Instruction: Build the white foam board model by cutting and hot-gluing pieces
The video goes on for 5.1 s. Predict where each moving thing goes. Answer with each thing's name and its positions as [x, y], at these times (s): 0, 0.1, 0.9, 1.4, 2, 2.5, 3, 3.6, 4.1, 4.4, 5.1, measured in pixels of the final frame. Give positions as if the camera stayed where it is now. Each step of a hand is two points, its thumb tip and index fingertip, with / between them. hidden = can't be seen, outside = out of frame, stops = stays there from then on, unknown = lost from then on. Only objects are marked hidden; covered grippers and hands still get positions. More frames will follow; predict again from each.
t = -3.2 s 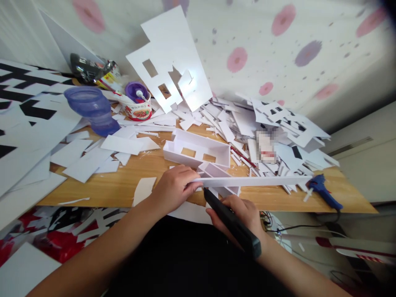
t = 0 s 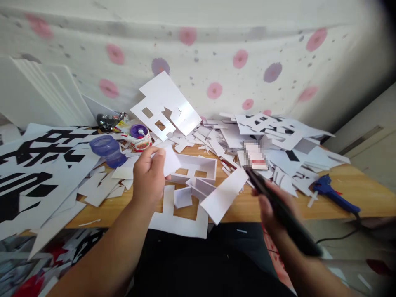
black utility knife: [282, 211] [271, 203] [258, 200] [218, 127] [229, 186] [274, 219] [241, 226] [227, 233] [231, 239] [255, 232] [220, 225]
long white foam board strip: [224, 196] [231, 208] [237, 222] [201, 138] [209, 151] stops
small white foam board square: [168, 161] [173, 189] [160, 209] [145, 205] [165, 192] [204, 191] [203, 194] [194, 193] [184, 186] [184, 185] [185, 190]
left hand: [163, 152]/[164, 159] [171, 175]/[170, 184] [168, 200]/[164, 202] [153, 195]/[149, 197] [165, 186]/[165, 186] [200, 183]/[197, 189] [204, 190]/[200, 194] [197, 191]/[195, 196] [181, 184]/[177, 186] [178, 178]/[175, 182] [190, 191]/[186, 194]
right hand: [256, 202]/[261, 188] [253, 189]/[258, 175] [244, 191]/[242, 181] [211, 123]/[215, 118] [231, 179]/[222, 176] [249, 207]/[253, 186] [228, 215]/[226, 204] [218, 224]/[211, 210] [222, 227]/[214, 213] [241, 217]/[238, 204] [213, 222]/[200, 214]

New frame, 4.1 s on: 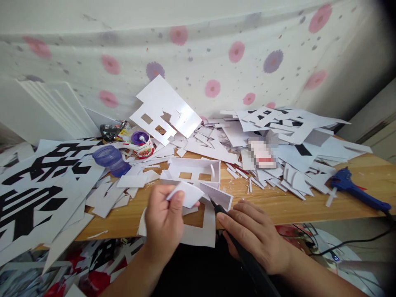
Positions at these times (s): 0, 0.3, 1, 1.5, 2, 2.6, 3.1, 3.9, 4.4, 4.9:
black utility knife: [241, 250] [268, 244] [226, 239] [244, 239] [226, 241] [239, 243] [234, 239] [249, 205] [238, 196] [237, 190]
small white foam board square: [186, 194] [186, 192] [187, 198] [180, 198] [185, 199] [187, 203] [183, 200] [179, 196] [181, 195] [188, 203]
left hand: [182, 192]/[179, 194] [179, 186]/[177, 189] [193, 198]/[189, 202] [178, 199]/[172, 201] [188, 199]/[186, 201] [184, 204]/[180, 204] [185, 202]/[183, 204] [181, 187]/[175, 192] [185, 195]/[181, 197] [191, 203]/[191, 202]
right hand: [231, 235]/[220, 221] [251, 224]/[246, 212] [218, 235]/[203, 227] [232, 226]/[220, 212] [218, 239]/[204, 232] [233, 236]/[218, 224] [222, 239]/[207, 228] [248, 196]/[234, 187] [243, 190]/[233, 184] [196, 202]/[199, 203]

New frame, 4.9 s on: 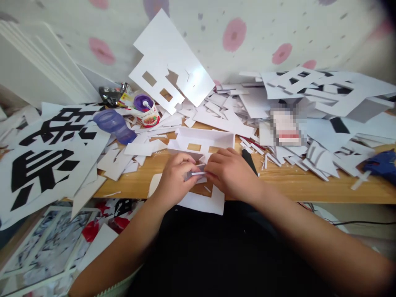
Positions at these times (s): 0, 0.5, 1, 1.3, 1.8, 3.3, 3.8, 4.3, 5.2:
small white foam board square: [196, 173] [186, 177] [187, 178] [187, 178] [186, 178] [196, 170] [191, 155] [189, 164] [185, 173]
blue hot glue gun: [382, 164] [382, 164] [382, 164] [382, 164] [382, 164] [382, 164] [391, 166] [361, 165] [246, 183]
left hand: [200, 174]/[200, 172] [187, 179]/[191, 178] [186, 179]/[191, 179] [187, 180]/[191, 180] [187, 180]/[191, 179] [198, 174]/[198, 177] [186, 159]/[181, 157] [182, 166]/[181, 167] [176, 174]/[177, 176]

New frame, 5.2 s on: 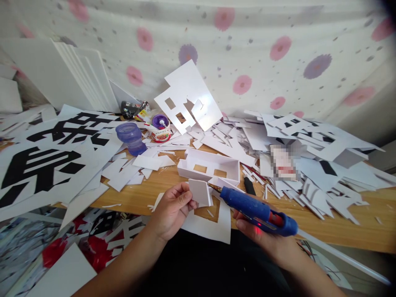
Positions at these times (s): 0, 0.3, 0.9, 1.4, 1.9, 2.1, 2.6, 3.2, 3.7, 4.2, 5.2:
small white foam board square: [200, 192] [200, 192] [195, 186] [195, 183] [201, 177] [203, 177] [202, 179] [203, 180] [205, 181] [204, 181] hidden
blue hot glue gun: [257, 210] [258, 211] [257, 219] [255, 226] [247, 225] [240, 227] [240, 226] [258, 220] [267, 220] [255, 221] outside
left hand: [193, 192]/[191, 194] [193, 192]/[190, 193] [190, 188]/[187, 189] [189, 185]/[185, 186] [197, 186]/[196, 186] [198, 186]/[197, 187] stops
right hand: [238, 219]/[244, 225] [238, 220]/[246, 226] [239, 228]/[244, 235] [240, 234]/[251, 242] [236, 231]/[241, 235] [234, 234]/[234, 231] [233, 232]/[236, 232] [243, 219]/[252, 226] [248, 219]/[262, 229] [243, 223]/[254, 232] outside

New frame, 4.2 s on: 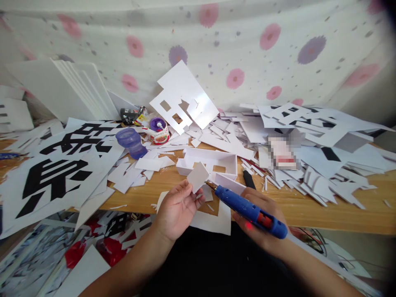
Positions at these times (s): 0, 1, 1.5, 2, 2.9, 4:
small white foam board square: [198, 177] hidden hidden [212, 187] [205, 197] [206, 197]
blue hot glue gun: [249, 211] outside outside outside stops
right hand: [237, 214]/[247, 220] outside outside [222, 191]/[218, 187] [210, 192]/[209, 196] [210, 192]/[209, 196]

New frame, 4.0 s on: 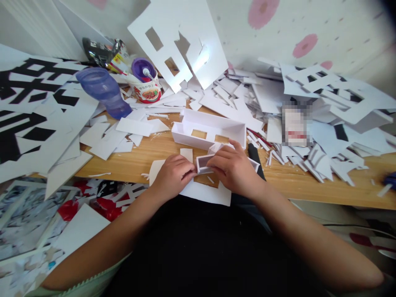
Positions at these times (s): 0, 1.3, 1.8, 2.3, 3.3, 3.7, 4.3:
left hand: [196, 171]/[193, 175] [194, 171]/[192, 175] [192, 172]/[191, 177] [170, 160]/[173, 164] [177, 158]/[180, 158] [195, 174]/[195, 153] [192, 168]/[193, 151]
right hand: [212, 164]/[210, 169] [216, 167]/[212, 173] [211, 169]/[208, 173] [296, 148]/[290, 138] [263, 152]/[260, 149] [254, 175]/[255, 164] [249, 174]/[250, 165]

